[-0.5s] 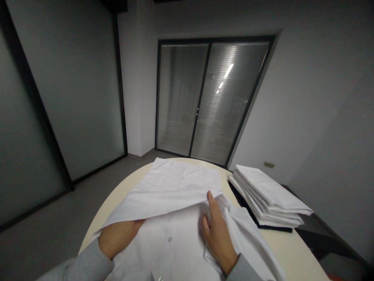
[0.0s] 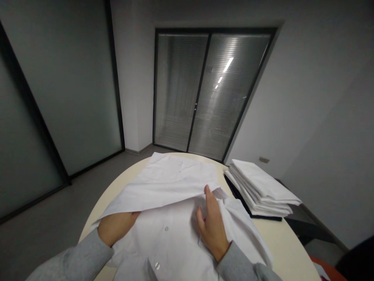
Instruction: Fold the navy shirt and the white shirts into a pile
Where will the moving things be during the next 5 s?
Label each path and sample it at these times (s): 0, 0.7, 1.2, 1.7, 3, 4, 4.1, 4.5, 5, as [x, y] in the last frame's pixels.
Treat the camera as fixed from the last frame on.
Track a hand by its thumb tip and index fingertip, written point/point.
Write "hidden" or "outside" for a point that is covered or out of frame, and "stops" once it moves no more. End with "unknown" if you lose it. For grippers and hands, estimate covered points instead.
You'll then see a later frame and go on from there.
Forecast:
left hand: [145, 205]/[147, 193] [146, 204]/[148, 195] [142, 214]/[149, 204] [151, 213]/[153, 202] [108, 227]/[110, 209] [128, 187]/[132, 185] [130, 189]/[135, 189] [128, 187]/[127, 188] [109, 225]/[108, 219]
right hand: [201, 208]/[207, 187] [200, 208]/[205, 187] [200, 208]/[205, 187] [199, 207]/[207, 187] [197, 194]/[201, 182] [200, 200]/[196, 192] [200, 200]/[196, 193] [202, 197]/[199, 187] [201, 194]/[202, 176]

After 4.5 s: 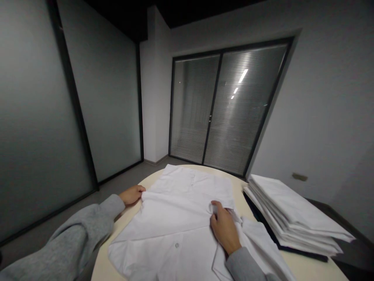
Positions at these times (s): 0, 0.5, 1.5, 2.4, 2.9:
left hand: [144, 196]/[143, 197] [126, 231]/[125, 226] [149, 224]/[149, 206] [146, 221]/[146, 205] [147, 221]/[146, 205]
right hand: [216, 215]/[212, 203] [214, 211]/[215, 191] [216, 208]/[215, 201] [215, 209]/[217, 202] [217, 210]/[225, 197]

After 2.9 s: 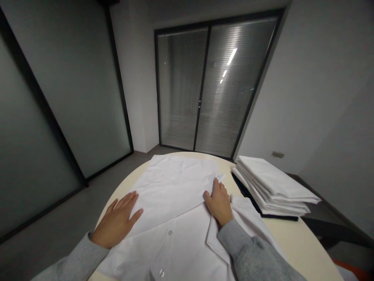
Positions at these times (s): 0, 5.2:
right hand: [209, 192]/[216, 179] [337, 259]/[342, 261]

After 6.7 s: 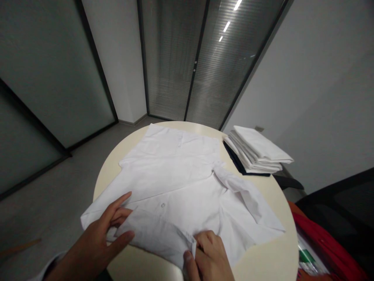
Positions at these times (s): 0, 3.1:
left hand: [131, 226]/[128, 195] [151, 177]/[155, 158]
right hand: [191, 249]/[191, 258] [239, 225]/[241, 206]

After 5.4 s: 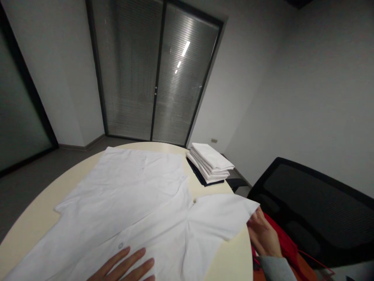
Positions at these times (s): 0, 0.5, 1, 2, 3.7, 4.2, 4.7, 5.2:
white button-up shirt: [133, 212] [134, 212] [133, 213] [143, 199] [148, 223] [135, 214] [135, 214] [139, 217]
right hand: [256, 209]/[251, 199] [163, 206]/[163, 174] [176, 229]/[166, 214] unknown

